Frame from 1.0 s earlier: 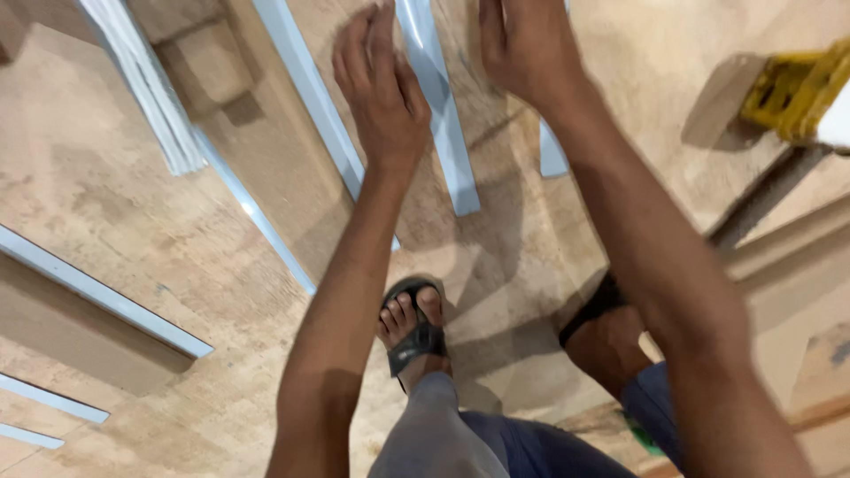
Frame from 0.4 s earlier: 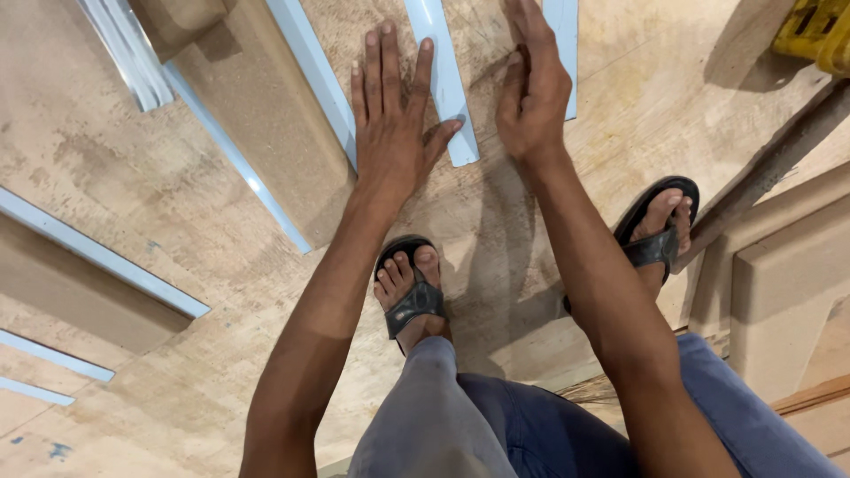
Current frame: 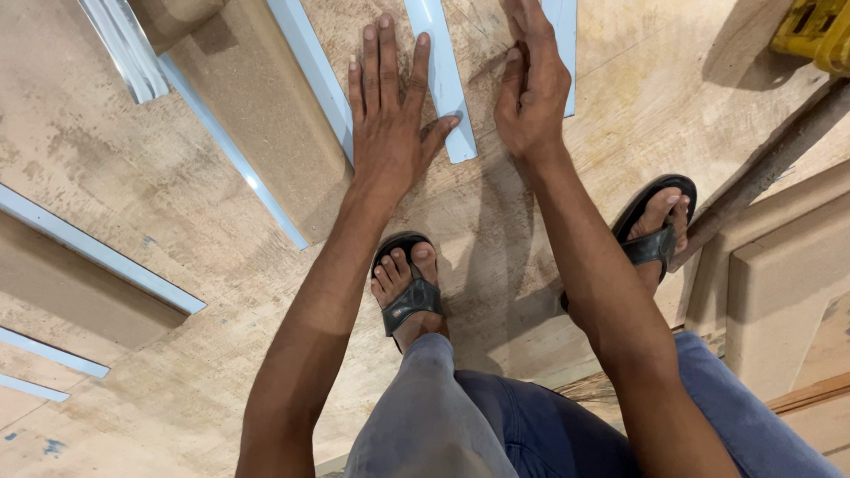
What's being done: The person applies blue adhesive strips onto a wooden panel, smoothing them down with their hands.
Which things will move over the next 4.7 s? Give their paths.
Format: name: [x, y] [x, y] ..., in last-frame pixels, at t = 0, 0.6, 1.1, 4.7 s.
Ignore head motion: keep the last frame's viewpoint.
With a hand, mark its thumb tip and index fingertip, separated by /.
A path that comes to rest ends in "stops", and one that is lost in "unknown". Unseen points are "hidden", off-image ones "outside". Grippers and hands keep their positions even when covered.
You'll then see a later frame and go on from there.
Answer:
left hand: [461, 119]/[424, 39] [458, 119]/[421, 38] [457, 119]/[419, 35] outside

